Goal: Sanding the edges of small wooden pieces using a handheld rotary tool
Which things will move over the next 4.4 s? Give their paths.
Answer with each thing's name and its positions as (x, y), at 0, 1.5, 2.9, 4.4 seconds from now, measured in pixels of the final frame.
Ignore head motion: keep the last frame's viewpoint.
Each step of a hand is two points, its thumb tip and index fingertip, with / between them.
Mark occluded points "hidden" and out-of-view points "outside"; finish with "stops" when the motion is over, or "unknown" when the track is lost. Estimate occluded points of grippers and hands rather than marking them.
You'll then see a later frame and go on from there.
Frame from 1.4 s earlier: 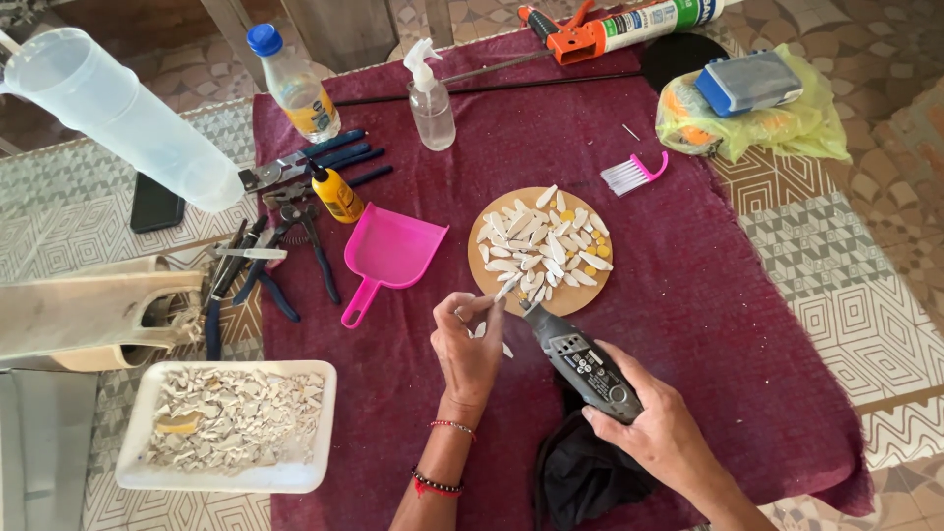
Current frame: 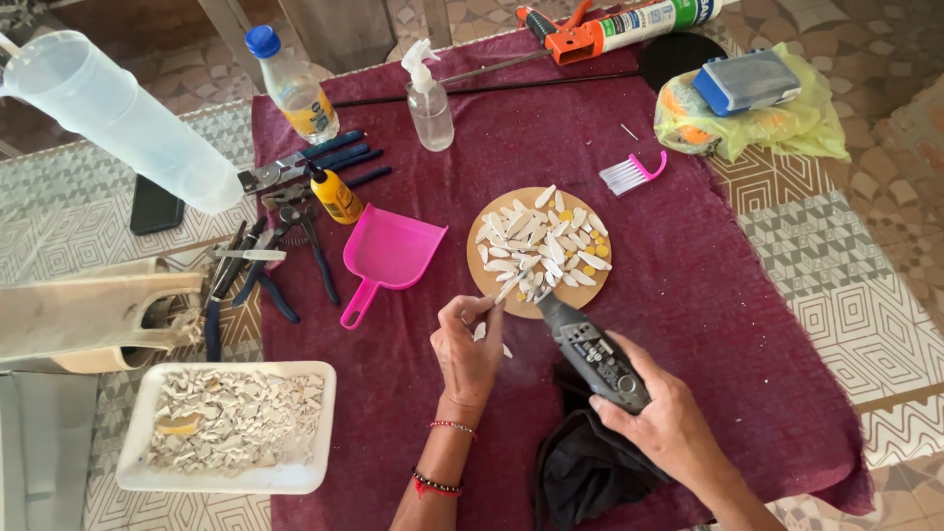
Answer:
small white petal-shaped wooden piece: (507, 288) (486, 288) (502, 300) (507, 305)
left hand: (500, 305)/(478, 305) (482, 293)/(476, 268) (496, 299)/(489, 290) (502, 305)/(496, 297)

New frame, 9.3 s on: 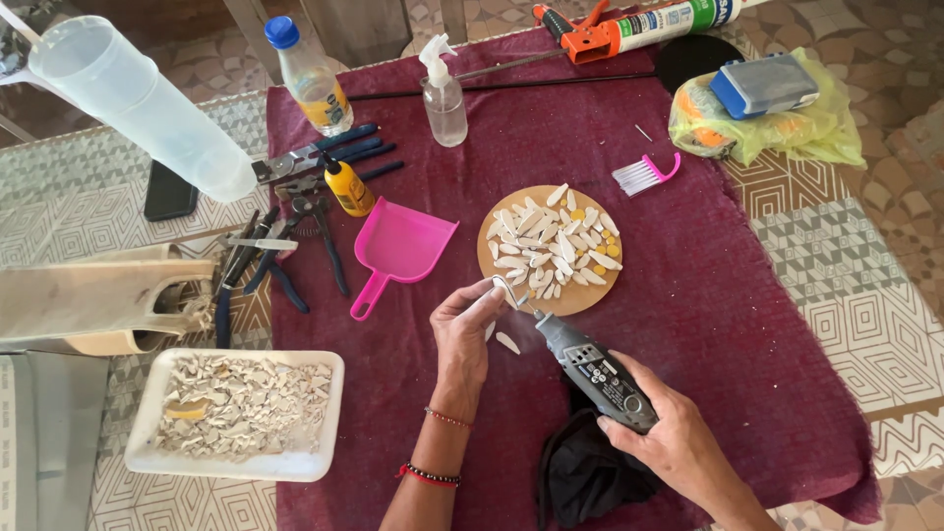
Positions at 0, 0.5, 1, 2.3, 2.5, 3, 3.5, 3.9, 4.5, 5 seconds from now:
gray rotary tool: (597, 372) (598, 376) (614, 356) (608, 353) (595, 364) (601, 362) (601, 363) (608, 360) (598, 369) (595, 371)
left hand: (501, 290)/(494, 284) (500, 289)/(493, 283) (501, 290)/(491, 288) (520, 301)/(512, 309) stops
right hand: (602, 423)/(609, 354) (606, 428)/(611, 358) (616, 409)/(630, 342) (611, 405)/(628, 335) (601, 413)/(616, 344) (605, 414)/(622, 341) (605, 415)/(620, 344) (609, 411)/(626, 339) (604, 420)/(615, 349) (603, 423)/(614, 351)

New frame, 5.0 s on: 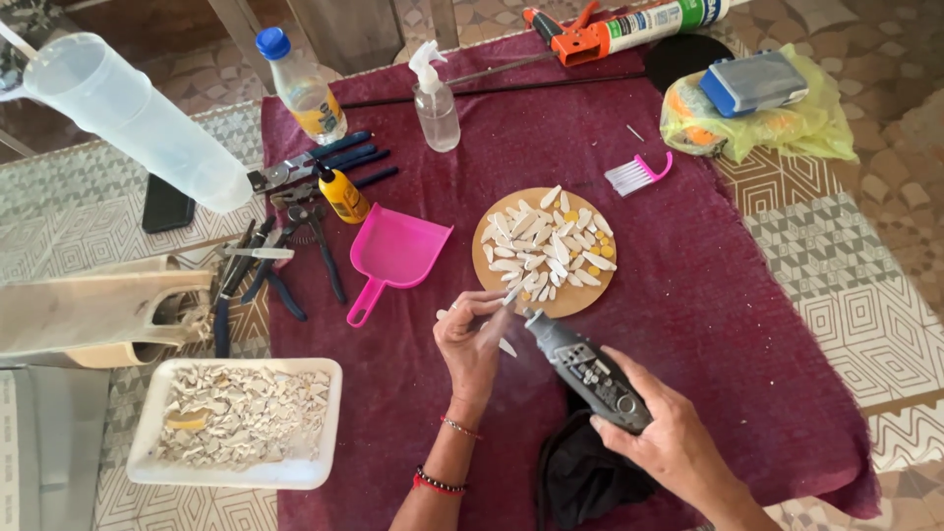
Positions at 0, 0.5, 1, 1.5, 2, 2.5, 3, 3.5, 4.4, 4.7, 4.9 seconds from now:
gray rotary tool: (587, 370) (587, 373) (605, 354) (607, 352) (608, 351) (607, 353) (593, 365) (605, 353) (590, 370) stops
right hand: (597, 422)/(606, 349) (596, 423)/(604, 352) (608, 406)/(623, 336) (608, 403)/(622, 334) (612, 403)/(625, 334) (607, 405)/(622, 336) (599, 417)/(612, 345) (607, 405)/(623, 335) (597, 421)/(607, 349) stops

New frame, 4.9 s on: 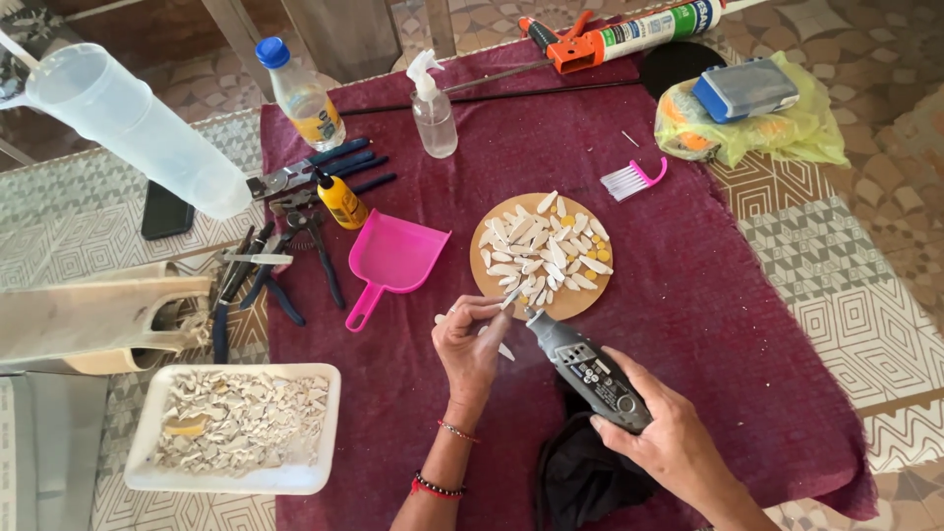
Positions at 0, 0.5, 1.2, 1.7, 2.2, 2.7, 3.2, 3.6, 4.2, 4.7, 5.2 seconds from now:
gray rotary tool: (588, 372) (585, 374) (586, 373) (593, 365) (591, 370) (605, 349) (616, 349) (613, 352) (593, 364) stops
small white petal-shaped wooden piece: (512, 298) (510, 298) (509, 299) (511, 296) (512, 297) (515, 296) (499, 295) (482, 288) (506, 292) stops
left hand: (509, 306)/(503, 319) (505, 309)/(503, 318) (507, 307)/(502, 318) (509, 304)/(502, 317) (511, 304)/(504, 317) (514, 307)/(503, 321) (499, 303)/(487, 300) (478, 294)/(468, 279) (508, 304)/(500, 304) (512, 304)/(506, 306) (513, 303)/(505, 310)
right hand: (596, 422)/(605, 350) (593, 426)/(601, 352) (595, 423)/(602, 351) (600, 417)/(611, 345) (598, 422)/(606, 348) (609, 399)/(621, 333) (620, 400)/(632, 333) (617, 404)/(627, 336) (598, 416)/(608, 345) stops

